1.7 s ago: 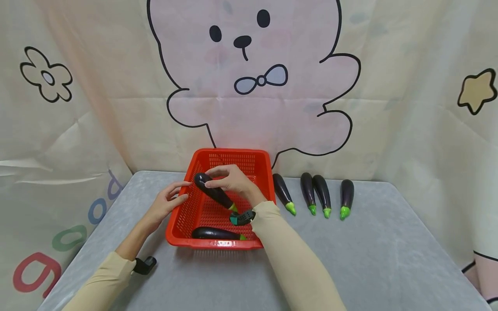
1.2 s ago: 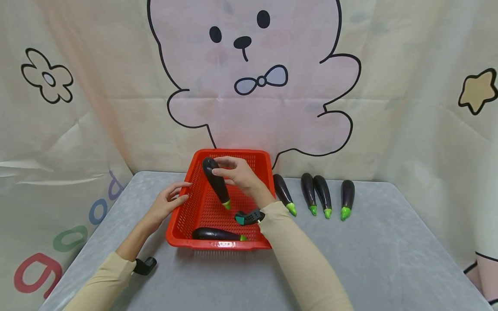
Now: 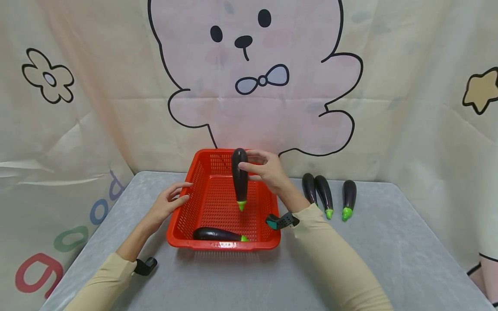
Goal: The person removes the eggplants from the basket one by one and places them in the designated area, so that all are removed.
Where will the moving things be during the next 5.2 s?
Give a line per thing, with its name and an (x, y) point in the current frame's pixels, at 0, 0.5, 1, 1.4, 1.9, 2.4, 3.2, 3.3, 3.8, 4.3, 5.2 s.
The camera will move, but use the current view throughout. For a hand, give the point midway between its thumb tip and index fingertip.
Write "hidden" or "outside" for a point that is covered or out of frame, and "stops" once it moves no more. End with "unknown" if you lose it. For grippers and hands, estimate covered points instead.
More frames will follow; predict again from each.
dark purple eggplant: (240, 179) (256, 174) (276, 171) (297, 167) (313, 173) (332, 183) (362, 193) (366, 194) (372, 200) (368, 202) (363, 202)
right hand: (244, 160) (263, 155) (286, 153) (307, 150) (322, 157) (341, 167) (375, 176) (378, 176) (380, 182) (375, 184) (383, 182)

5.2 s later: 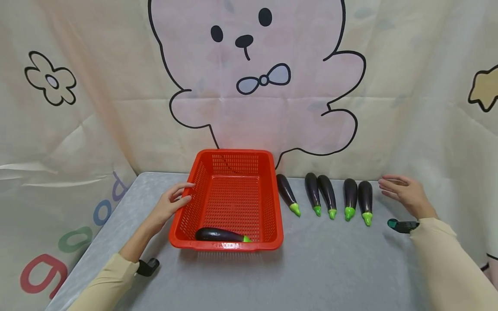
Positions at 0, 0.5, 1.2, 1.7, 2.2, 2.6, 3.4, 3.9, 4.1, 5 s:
right hand: (387, 181) (376, 166) (333, 165) (308, 173) (285, 183) (271, 180) (232, 167) (228, 167) (227, 169) (217, 188)

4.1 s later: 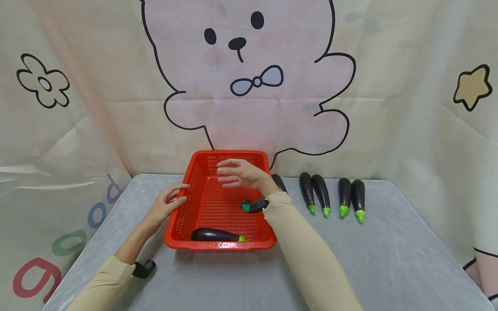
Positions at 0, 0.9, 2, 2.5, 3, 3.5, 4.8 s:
right hand: (222, 169) (212, 189) (204, 199) (202, 190) (198, 189) (198, 194) (205, 210)

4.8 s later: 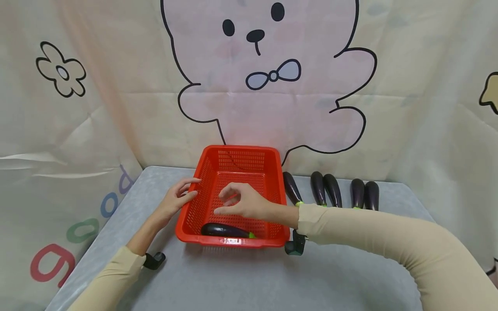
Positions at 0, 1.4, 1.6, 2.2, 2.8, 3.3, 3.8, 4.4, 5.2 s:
dark purple eggplant: (227, 231) (227, 231) (227, 232) (226, 232) (229, 225) (229, 217) (235, 207) (254, 196) (294, 180)
right hand: (220, 206) (216, 224) (216, 226) (212, 230) (214, 218) (215, 207) (225, 194) (249, 180) (298, 160)

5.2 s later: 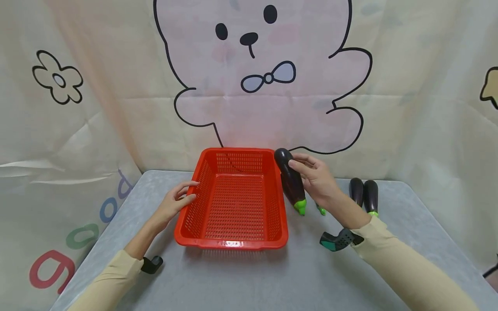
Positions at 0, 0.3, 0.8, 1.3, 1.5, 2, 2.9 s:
dark purple eggplant: (291, 181) (314, 180) (351, 187) (371, 191) (380, 191) (395, 197) (393, 201)
right hand: (294, 160) (319, 160) (357, 169) (374, 173) (383, 173) (398, 180) (398, 185)

